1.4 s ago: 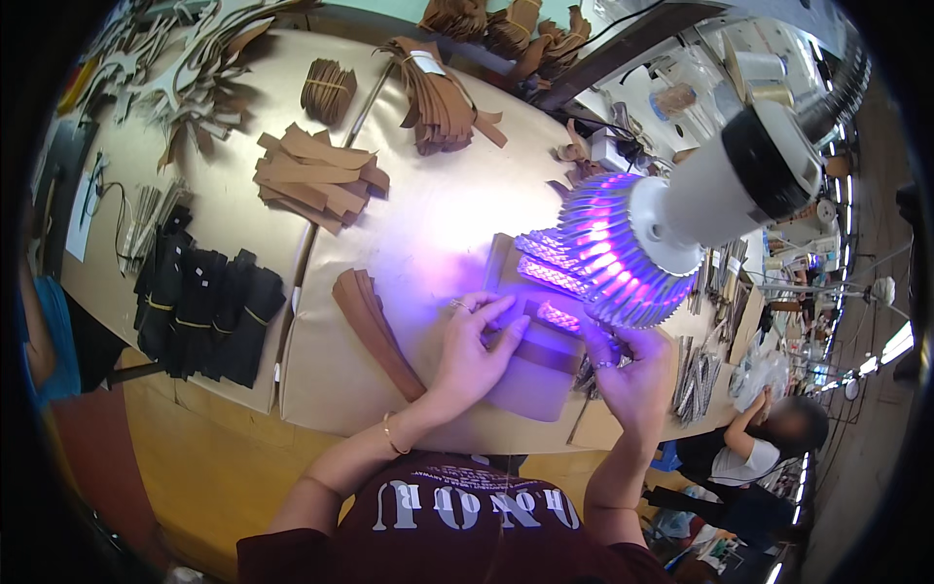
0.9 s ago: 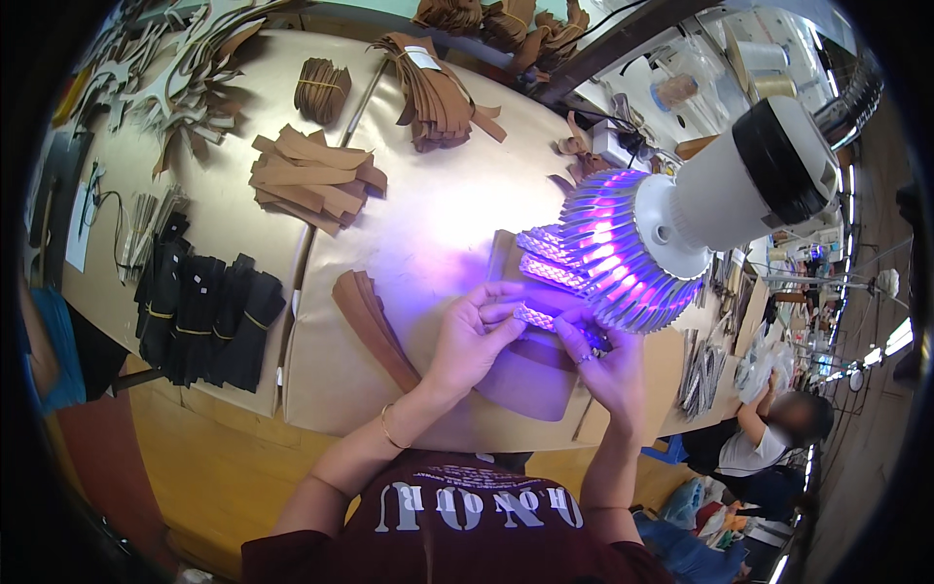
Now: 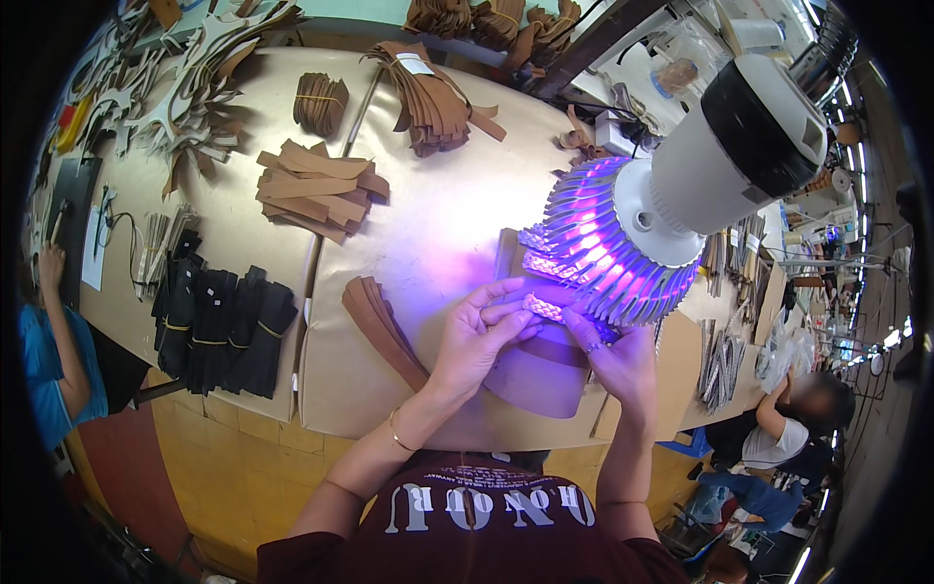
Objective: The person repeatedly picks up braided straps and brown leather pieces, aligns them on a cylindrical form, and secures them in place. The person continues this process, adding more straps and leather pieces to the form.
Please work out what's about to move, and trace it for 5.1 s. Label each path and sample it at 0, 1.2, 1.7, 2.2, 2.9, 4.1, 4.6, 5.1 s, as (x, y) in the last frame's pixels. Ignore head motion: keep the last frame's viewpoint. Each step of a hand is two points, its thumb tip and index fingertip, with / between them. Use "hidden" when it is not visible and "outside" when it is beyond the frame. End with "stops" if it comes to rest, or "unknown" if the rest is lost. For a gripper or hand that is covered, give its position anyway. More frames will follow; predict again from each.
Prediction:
silver braided strap: (559, 314) (575, 320) (568, 311) (572, 309) (573, 313) (544, 314) (535, 316) (529, 319)
left hand: (523, 313)/(520, 281) (536, 341)/(537, 313) (532, 345)/(534, 314) (527, 341)/(528, 313) (520, 345)/(531, 312) (501, 346)/(509, 312) (488, 346)/(498, 313) (482, 351)/(489, 315)
right hand: (572, 319)/(586, 337) (556, 314)/(565, 309) (555, 301)/(566, 295) (594, 309)/(602, 291) (599, 318)/(607, 321) (575, 310)/(559, 329) (572, 311)/(555, 330) (571, 309)/(555, 320)

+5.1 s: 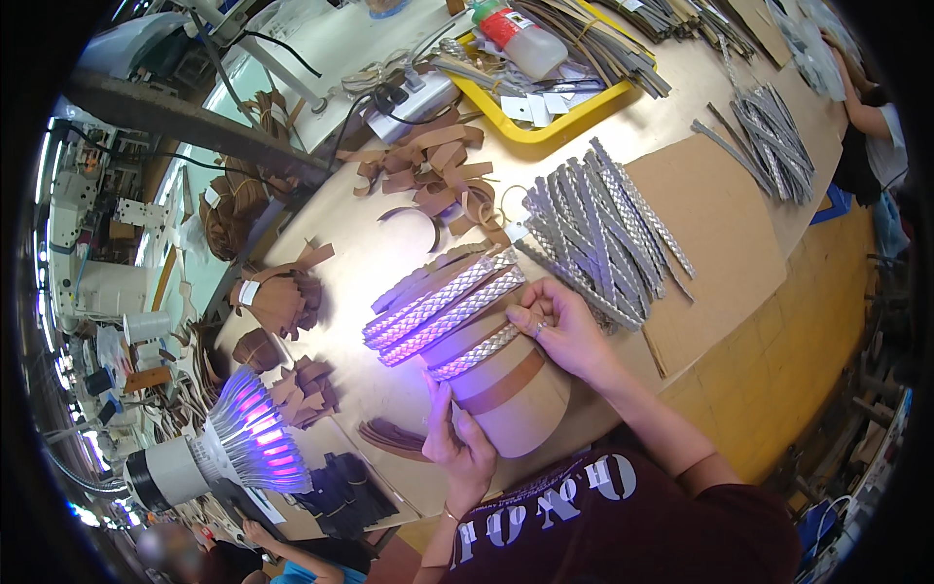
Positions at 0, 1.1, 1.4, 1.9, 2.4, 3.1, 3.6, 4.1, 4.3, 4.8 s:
silver braided strap: (480, 352) (493, 378) (460, 359) (443, 349) (465, 348) stops
left hand: (461, 412)/(442, 382) (464, 411)/(435, 398) (520, 391)/(498, 363) (549, 390)/(513, 339) (546, 389)/(508, 345) (547, 380)/(511, 338) (546, 377)/(509, 339) (548, 379)/(511, 335) (548, 379)/(510, 334) (562, 382)/(517, 341)
right hand: (506, 308)/(519, 315) (536, 317)/(528, 338) (520, 305)/(518, 323) (509, 320)/(519, 318) (508, 324)/(511, 321) (507, 326)/(513, 334) (499, 321)/(525, 337) (500, 331)/(511, 342) (503, 326)/(516, 335) (506, 323)/(516, 328)

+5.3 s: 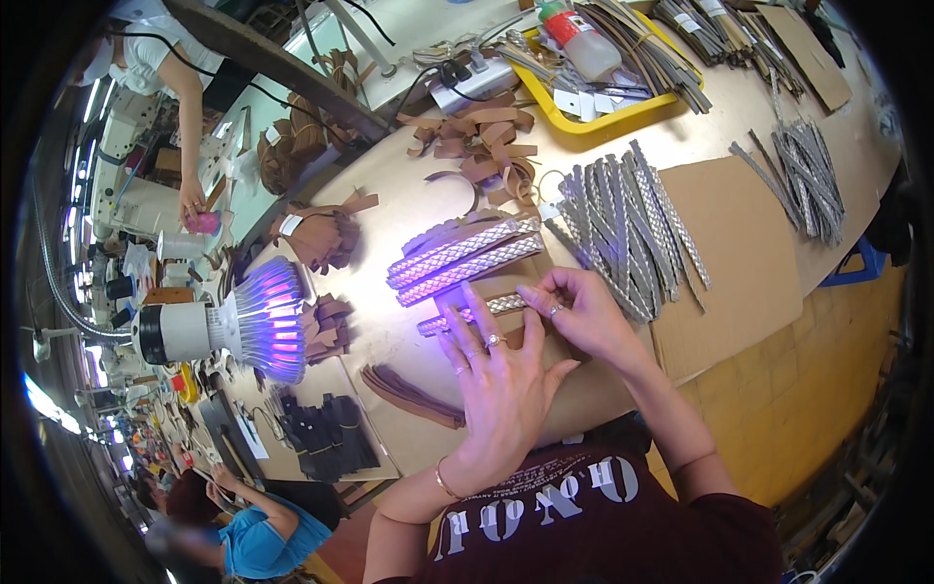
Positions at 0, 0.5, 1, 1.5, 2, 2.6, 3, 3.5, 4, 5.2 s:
silver braided strap: (479, 310) (487, 307) (434, 278) (461, 250) (466, 242) (458, 255) stops
silver braided strap: hidden hidden hidden hidden hidden (606, 274) (601, 264) (602, 266) (701, 203) (685, 217)
left hand: (567, 360)/(530, 303) (575, 362)/(549, 309) (483, 331)/(405, 282) (474, 275)/(438, 216) (475, 262)/(440, 220) (566, 411)/(529, 346) (583, 401)/(557, 346) (538, 412)/(526, 386) (598, 447)/(611, 433) (599, 404)/(596, 345)
right hand: (521, 294)/(537, 306) (555, 270)/(545, 293) (504, 219)/(515, 242) (550, 221)/(550, 239) (536, 192)/(536, 173) (638, 284)/(652, 270) (628, 288)/(638, 273) (630, 289)/(642, 277) (707, 234)/(720, 233) (644, 317)/(642, 313)

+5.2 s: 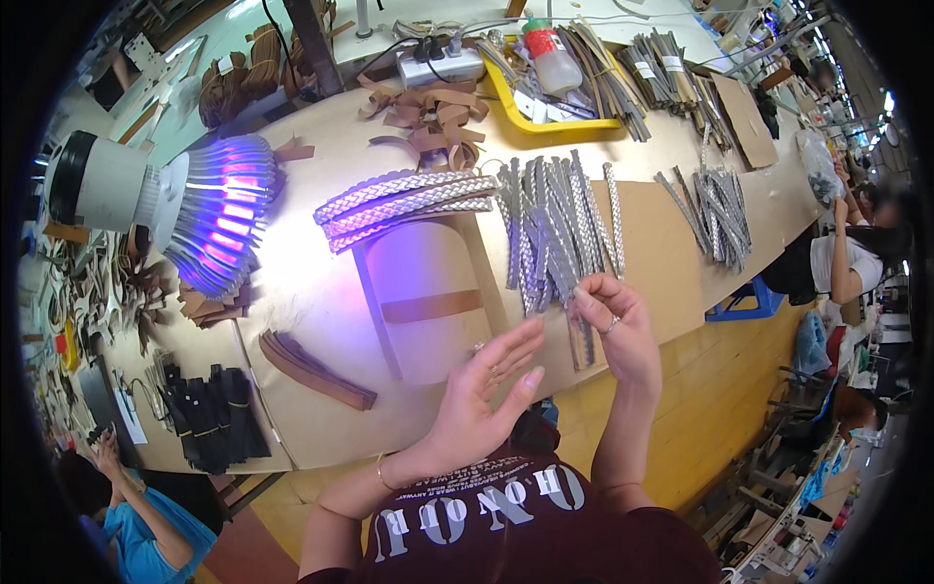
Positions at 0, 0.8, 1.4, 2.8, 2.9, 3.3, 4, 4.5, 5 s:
silver braided strap: (565, 274) (495, 260) (421, 341) (434, 217) (453, 210) (476, 276) (451, 300) stops
left hand: (536, 374)/(531, 317) (447, 361)/(425, 294) (374, 330)/(383, 292) (363, 293)/(399, 278) (377, 299)/(412, 286) (411, 315)/(428, 300) (427, 315)/(410, 293) (427, 320)/(400, 301) (428, 321)/(401, 301)
right hand: (577, 296)/(572, 294) (494, 258)/(501, 259) (402, 341)/(387, 344) (430, 212)/(450, 161) (448, 211)/(479, 156) (494, 282)/(499, 242) (441, 300)/(469, 299) stops

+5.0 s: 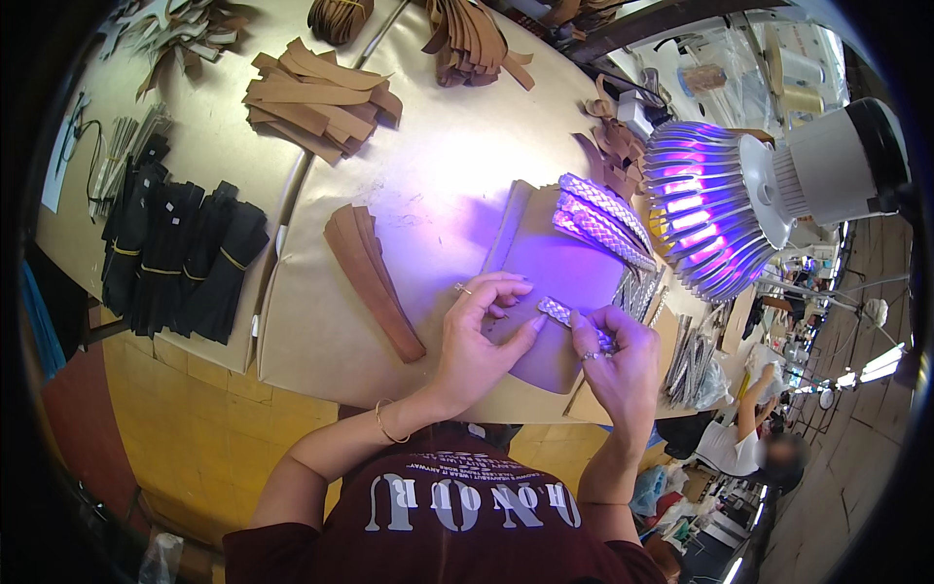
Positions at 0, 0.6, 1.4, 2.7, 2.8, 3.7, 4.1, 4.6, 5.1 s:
silver braided strap: (576, 323) (585, 329) (566, 324) (568, 321) (564, 320) (539, 312) (596, 270) (608, 233) (609, 235)
left hand: (534, 322)/(528, 290) (527, 338)/(548, 315) (524, 353)/(540, 313) (538, 388)/(546, 325) (535, 388)/(541, 325) (522, 387)/(534, 321) (546, 379)/(576, 314) (592, 294)/(615, 209) (332, 235)/(314, 213)
right hand: (576, 318)/(586, 332) (593, 328)/(601, 339) (568, 325)/(574, 332) (593, 325)/(582, 333) (588, 321)/(575, 330) (554, 312)/(548, 311) (647, 299)/(639, 295) (640, 258)/(643, 258) (559, 356)/(567, 347)

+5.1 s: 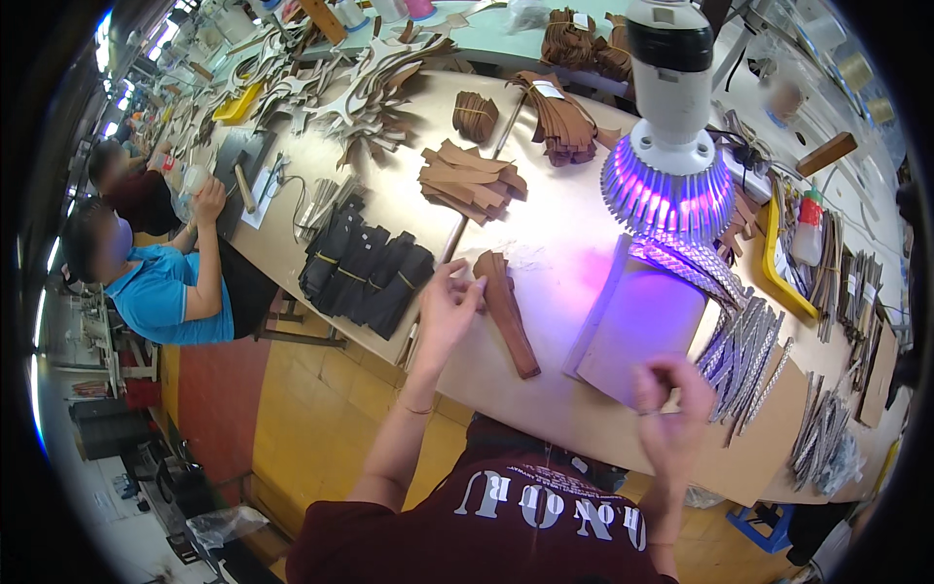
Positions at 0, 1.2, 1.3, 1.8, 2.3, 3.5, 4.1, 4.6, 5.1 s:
brown leather strip: hidden (517, 370) (520, 356) (472, 309) (656, 351) (641, 334) stops
silver braided strap: hidden hidden hidden hidden hidden (760, 355) (770, 372) (673, 327) (673, 308)
left hand: (482, 278)/(471, 263) (510, 350)/(498, 342) (512, 337)/(498, 327) (381, 277)/(373, 260) (625, 320)/(613, 288) (555, 292)/(558, 276) (618, 344)/(628, 330) (658, 304)/(660, 257) (616, 259)/(612, 225)
right hand: (637, 372)/(646, 365) (510, 391)/(519, 366) (515, 379)/(526, 362) (512, 386)/(534, 333) (683, 375)/(674, 382) (743, 368)/(748, 372) (751, 394)/(749, 394) (686, 373)/(682, 369) (688, 351)/(691, 327)

